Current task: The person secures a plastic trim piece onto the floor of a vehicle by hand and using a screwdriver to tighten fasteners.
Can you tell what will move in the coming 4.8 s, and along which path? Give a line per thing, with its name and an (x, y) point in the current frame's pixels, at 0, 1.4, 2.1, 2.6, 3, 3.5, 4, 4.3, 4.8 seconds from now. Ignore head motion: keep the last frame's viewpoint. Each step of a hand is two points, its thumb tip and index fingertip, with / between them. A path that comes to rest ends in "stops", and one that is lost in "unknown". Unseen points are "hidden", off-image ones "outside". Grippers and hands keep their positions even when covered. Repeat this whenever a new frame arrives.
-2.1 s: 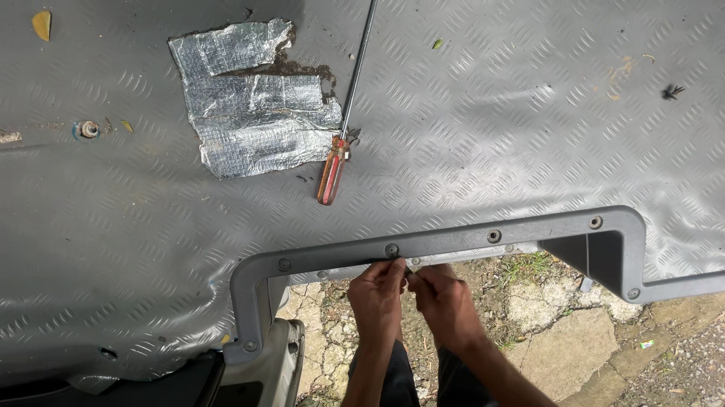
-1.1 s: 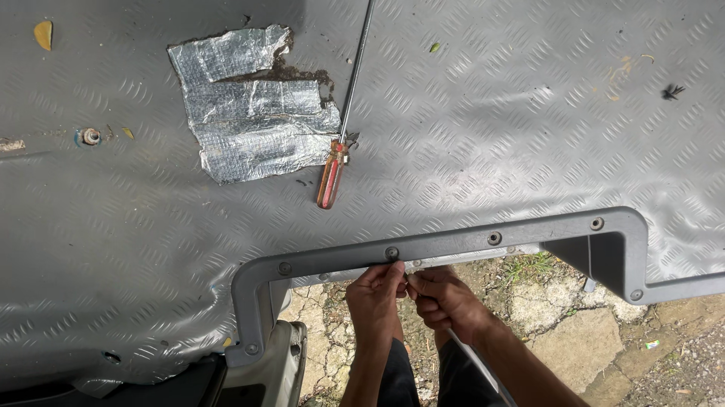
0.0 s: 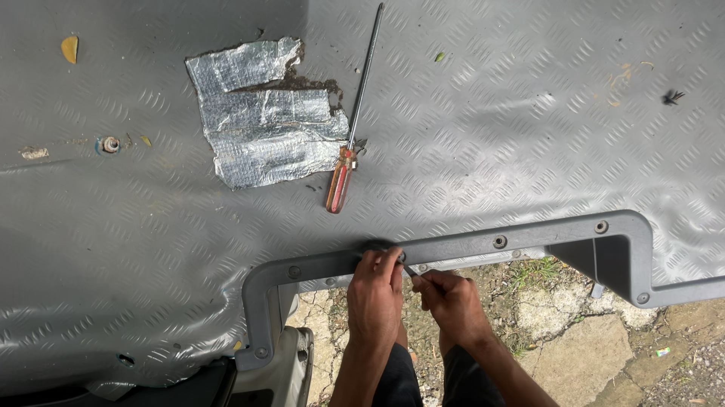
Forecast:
red-handled screwdriver: (351, 142) (351, 142) (351, 142) (351, 142) (351, 142) (351, 142) (351, 142) (351, 142) (327, 186)
long metal pry tool: (436, 292) (514, 332) (499, 352) (490, 314) (364, 321) (327, 311) (331, 308) (385, 289) (437, 279)
gray plastic trim clip: (400, 257) (416, 271) (662, 132) (701, 119) hidden hidden hidden hidden hidden
left hand: (399, 267)/(397, 251) (409, 277)/(401, 265) (637, 141)/(644, 119) (448, 290)/(453, 274) (339, 304)/(345, 294) (294, 289)/(307, 292) (299, 289)/(310, 296) (327, 222)/(313, 216) (329, 218)/(316, 204)
right hand: (418, 283)/(416, 287) (480, 303)/(476, 302) (491, 336)/(483, 326) (485, 315)/(488, 301) (350, 324)/(353, 305) (309, 299)/(316, 308) (318, 304)/(320, 302) (375, 287)/(371, 274) (427, 275)/(419, 267)

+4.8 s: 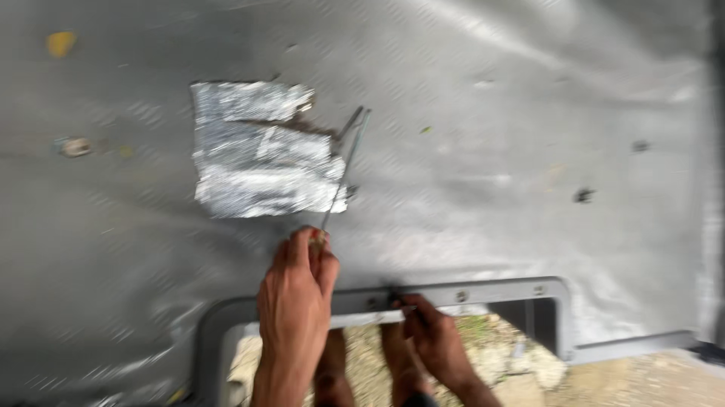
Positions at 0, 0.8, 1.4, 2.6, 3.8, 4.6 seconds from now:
red-handled screwdriver: (327, 220) (239, 393) (248, 397) (237, 401) outside outside
long metal pry tool: (417, 317) (398, 315) (398, 314) (372, 339) (297, 339) (307, 341)
left hand: (328, 253)/(314, 238) outside outside outside outside outside
right hand: (409, 312)/(400, 304) (378, 311)/(374, 305) (379, 312)/(376, 308) (346, 335)/(347, 331) (283, 331)/(282, 346) (287, 327)/(283, 336)

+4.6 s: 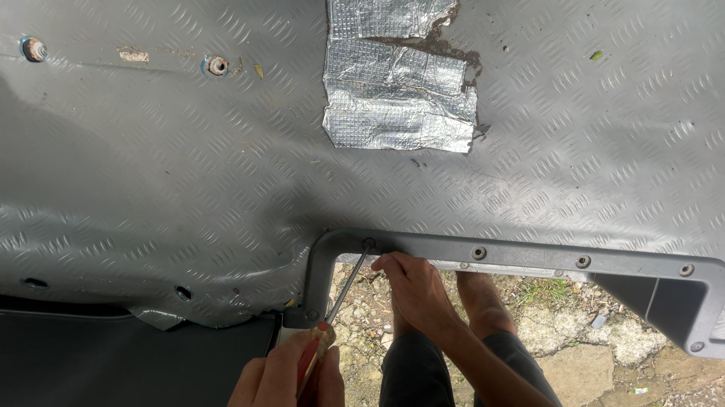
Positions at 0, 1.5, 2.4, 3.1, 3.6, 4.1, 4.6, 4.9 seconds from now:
red-handled screwdriver: (331, 317) (331, 313) (333, 314) (341, 314) (324, 322) (151, 226) (289, 134) (450, 45)
long metal pry tool: (401, 274) (399, 273) (410, 299) (399, 282) (397, 275) (397, 268) (418, 321) (424, 323)
left hand: (332, 351)/(309, 330) (331, 351)/(308, 332) (338, 346)/(316, 329) (369, 351)/(350, 325) (346, 350)/(334, 324) (244, 245)/(223, 244) (311, 168)/(284, 154) (340, 249)/(338, 249)
right hand: (384, 256)/(376, 264) (384, 257)/(378, 276) (385, 257)/(378, 278) (384, 257)/(387, 271) (381, 253)/(384, 267) (384, 259)/(378, 266) (389, 259)/(377, 274) (386, 259)/(377, 273)

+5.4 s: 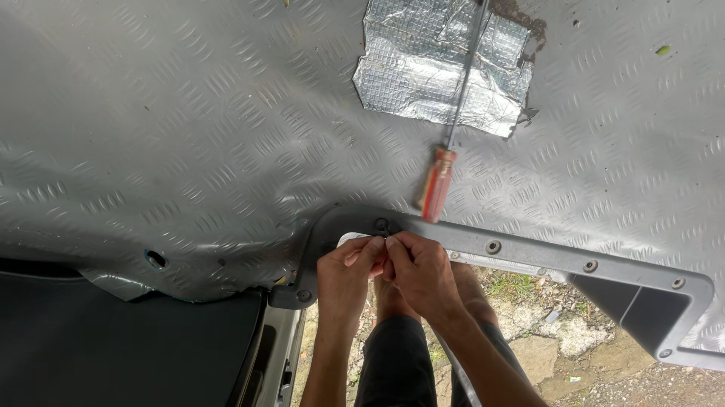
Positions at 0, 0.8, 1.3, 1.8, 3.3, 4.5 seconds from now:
long metal pry tool: (426, 314) (412, 292) (406, 289) (411, 306) (403, 312) (387, 305)

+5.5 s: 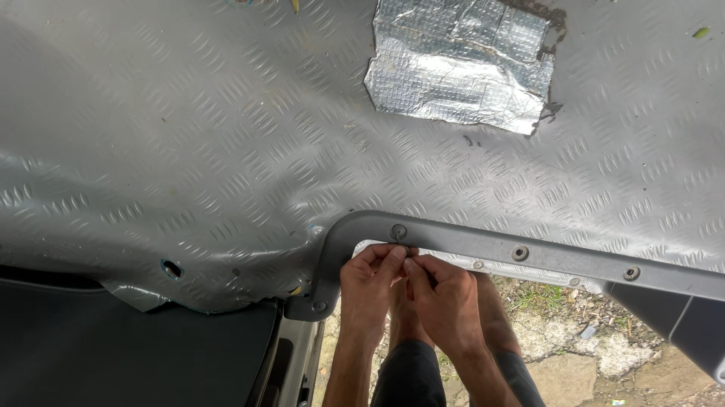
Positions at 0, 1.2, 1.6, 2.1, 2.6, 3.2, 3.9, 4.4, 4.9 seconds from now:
long metal pry tool: (426, 314) (420, 304) (429, 316) (476, 306) (476, 301) (425, 260) (417, 256) hidden hidden
gray plastic trim clip: (399, 232) (399, 232) (386, 225) (383, 225) (382, 224) (380, 222) (382, 216) hidden hidden
left hand: (399, 250)/(407, 252) (397, 243)/(402, 248) (390, 232)/(379, 225) (386, 226)/(378, 224) (398, 223)/(388, 224) (380, 226)/(373, 217) (383, 216)/(378, 209) (368, 219)/(361, 216) (576, 226)/(576, 204)
right hand: (409, 263)/(406, 271) (405, 271)/(404, 281) (408, 283)/(398, 298) (467, 293)/(451, 301) (462, 282)/(450, 285) (407, 248)/(402, 257) (403, 244)/(407, 258) unknown

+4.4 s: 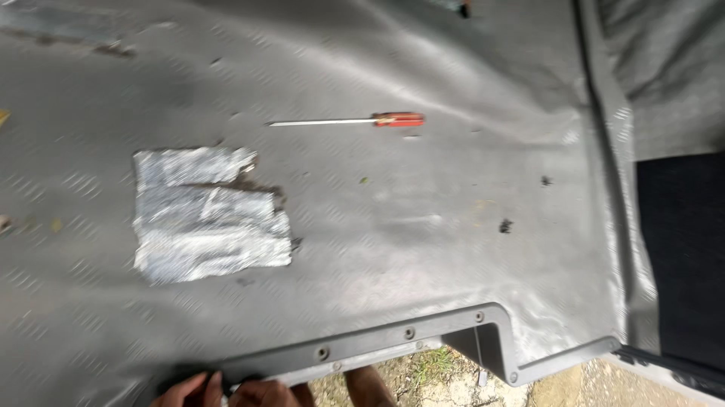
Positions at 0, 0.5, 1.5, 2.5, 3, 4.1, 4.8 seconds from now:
left hand: (209, 386)/(202, 386) (349, 329)/(341, 314) outside/(362, 406) outside outside outside outside

